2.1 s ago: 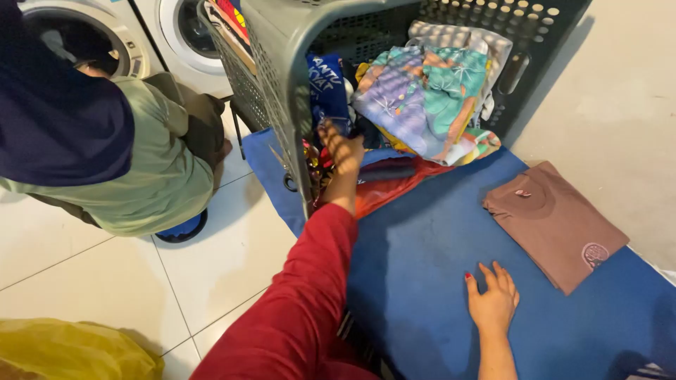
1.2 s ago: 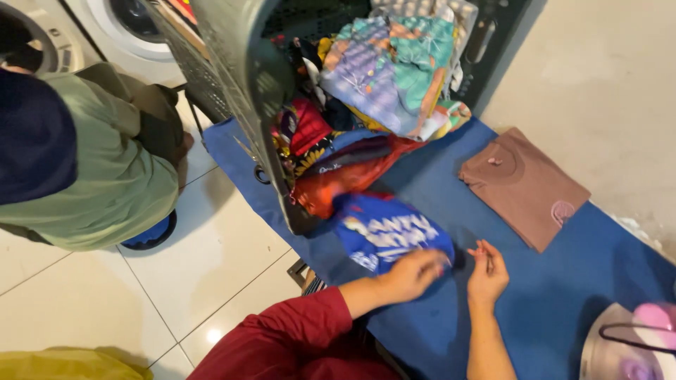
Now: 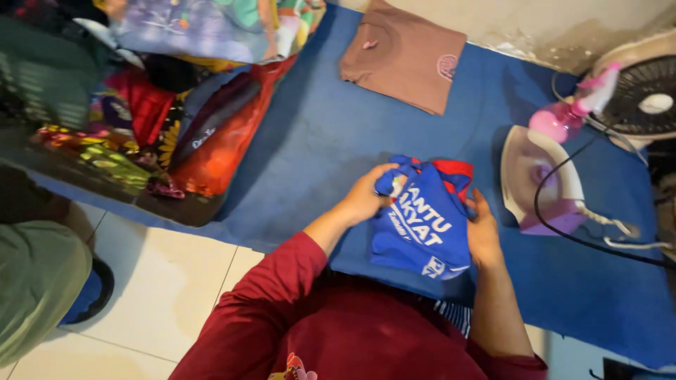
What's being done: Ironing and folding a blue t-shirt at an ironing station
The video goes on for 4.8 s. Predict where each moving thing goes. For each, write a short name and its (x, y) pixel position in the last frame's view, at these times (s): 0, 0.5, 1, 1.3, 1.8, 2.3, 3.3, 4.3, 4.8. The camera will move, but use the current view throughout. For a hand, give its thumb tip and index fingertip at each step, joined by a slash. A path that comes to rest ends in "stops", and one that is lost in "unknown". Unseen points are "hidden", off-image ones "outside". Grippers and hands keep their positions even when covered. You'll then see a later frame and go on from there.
blue t-shirt with red trim: (423, 218) (378, 207) (376, 212) (379, 229) (418, 147) (386, 171) (381, 176) (438, 94) (380, 164)
white and purple iron: (541, 179) (541, 179) (541, 179) (541, 179) (541, 179) (525, 181) (577, 163) (593, 158) (605, 154)
left hand: (395, 200)/(399, 164) (317, 191)/(314, 167) (389, 164)/(374, 135) (411, 199)/(410, 190) (359, 89)/(341, 52) (341, 174)/(329, 170) (341, 183)/(335, 136) (304, 25)/outside (298, 194)/(274, 153)
right hand: (451, 209)/(469, 191) (441, 218)/(469, 193) (418, 226)/(427, 202) (414, 242)/(430, 199) (488, 90)/(526, 47) (531, 163)/(545, 154) (579, 175)/(614, 181) (625, 62)/(638, 23) (459, 228)/(471, 203)

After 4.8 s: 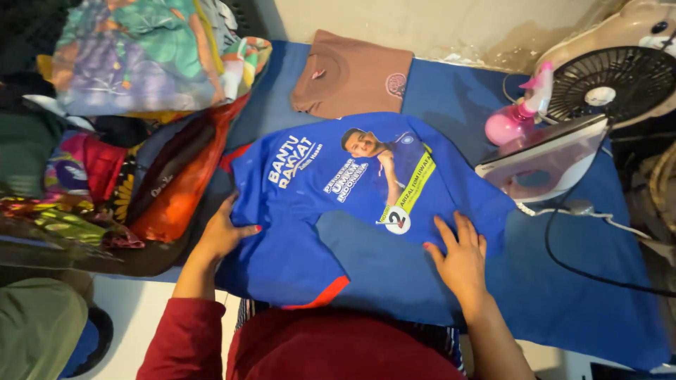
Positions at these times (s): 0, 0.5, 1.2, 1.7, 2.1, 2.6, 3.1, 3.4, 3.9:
blue t-shirt with red trim: (343, 190) (358, 241) (366, 244) (369, 232) (369, 218) (357, 214) stops
pink spray bottle: (514, 118) (514, 118) (514, 118) (514, 118) (514, 118) (540, 94) (490, 106) (479, 132) (415, 209)
left hand: (260, 230)/(237, 191) (227, 261)/(221, 217) (262, 206)/(243, 178) (322, 141)/(319, 139) (320, 167)/(315, 134) (368, 197)/(363, 161) (367, 197)/(364, 161) (364, 197)/(361, 161) (342, 190)/(346, 163)
right hand: (427, 246)/(436, 220) (514, 310)/(506, 295) (462, 250)/(491, 226) (481, 197)/(488, 192) (444, 207)/(463, 185) (512, 99)/(584, 86) (491, 103)/(495, 100) (452, 121)/(455, 122) (410, 173)/(420, 137)

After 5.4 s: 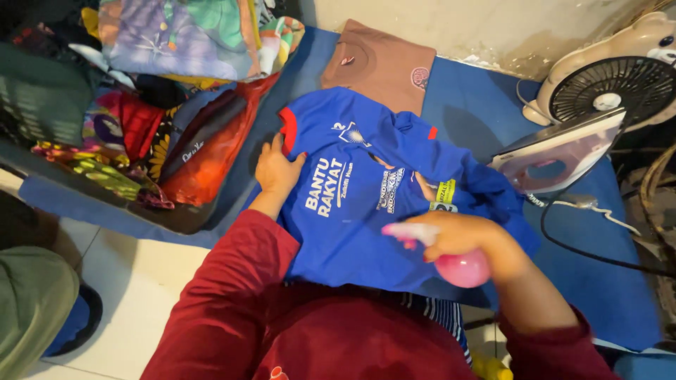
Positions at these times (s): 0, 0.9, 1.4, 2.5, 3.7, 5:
blue t-shirt with red trim: (375, 192) (380, 211) (372, 197) (383, 238) (391, 236) (377, 252)
pink spray bottle: (449, 256) (458, 180) (492, 106) stops
left hand: (304, 156)/(280, 135) (325, 160)/(323, 150) (303, 157)/(294, 135) (290, 214)/(276, 176) (344, 145)/(341, 140) (376, 204)/(385, 198)
right hand: (427, 259)/(395, 238) (445, 162)/(454, 138) (504, 77)/(532, 74) (453, 216)/(460, 207) (475, 160)/(485, 161) (441, 207)/(439, 197)

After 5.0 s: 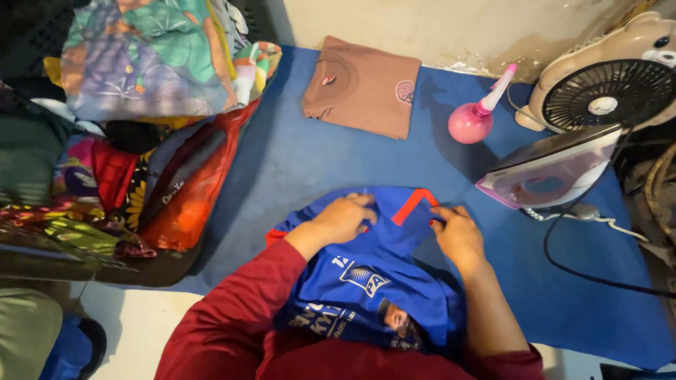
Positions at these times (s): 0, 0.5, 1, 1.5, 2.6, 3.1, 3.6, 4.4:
white and purple iron: (549, 169) (549, 169) (549, 169) (549, 169) (409, 179) (371, 202) (448, 189) (424, 177)
left hand: (365, 228)/(374, 222) (363, 204)/(363, 181) (368, 226)/(370, 190) (374, 262)/(380, 236) (275, 226)/(270, 215) (287, 222)/(281, 209) (284, 224)/(283, 214) (372, 212)/(372, 193)
right hand: (435, 223)/(433, 212) (434, 199)/(430, 190) (443, 206)/(455, 201) (530, 190)/(566, 202) (424, 166)/(429, 156) (388, 192)/(389, 178) (467, 176)/(476, 174) (440, 158)/(442, 156)

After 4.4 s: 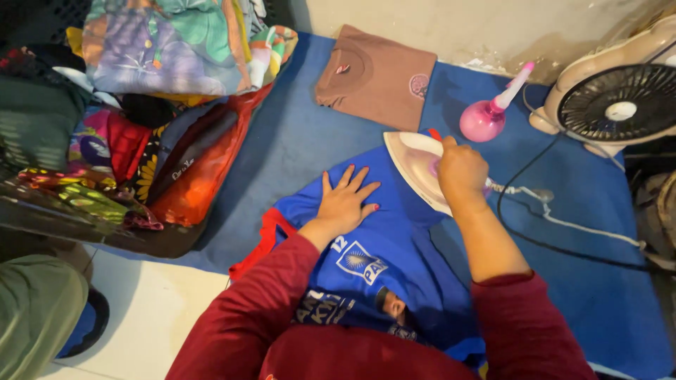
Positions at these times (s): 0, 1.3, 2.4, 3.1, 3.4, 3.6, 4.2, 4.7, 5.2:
blue t-shirt with red trim: (375, 274) (359, 269) (343, 240) (391, 214) stops
white and purple iron: (431, 172) (563, 167) (573, 166) (573, 166) (573, 166) (573, 166) (573, 141) (375, 196) (338, 133)
left hand: (376, 204)/(378, 185) (320, 188)/(310, 176) (312, 57)/(318, 45) (332, 192)/(330, 155) (313, 222)/(309, 193) (340, 237)/(339, 204) (355, 256)/(358, 222) stops
right hand: (448, 155)/(450, 153) (559, 184)/(592, 190) (481, 305)/(475, 297) (452, 209)/(457, 190) (488, 218)/(498, 207) (564, 206)/(588, 208) (577, 157)/(604, 155) (386, 187)/(387, 168) (349, 114)/(346, 110)

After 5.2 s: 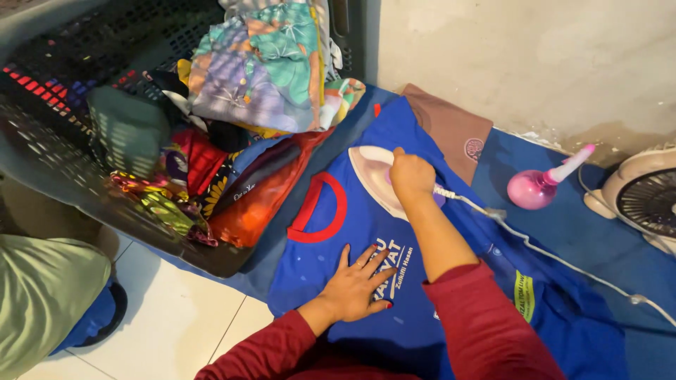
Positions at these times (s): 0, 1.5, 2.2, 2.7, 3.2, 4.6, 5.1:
white and purple iron: (391, 182) (423, 220) (410, 283) (368, 247) (452, 302) (581, 330) (593, 270)
left hand: (388, 304)/(395, 270) (386, 296)/(391, 269) (290, 254)/(293, 239) (294, 251)/(296, 240) (397, 264)/(403, 241) (403, 281)/(407, 248) (401, 281)/(405, 248)
right hand: (404, 165)/(401, 161) (432, 205)/(435, 196) (421, 272)/(425, 255) (381, 232)/(379, 219) (470, 298)/(475, 284) (585, 329)/(599, 329) (612, 246)/(626, 269)

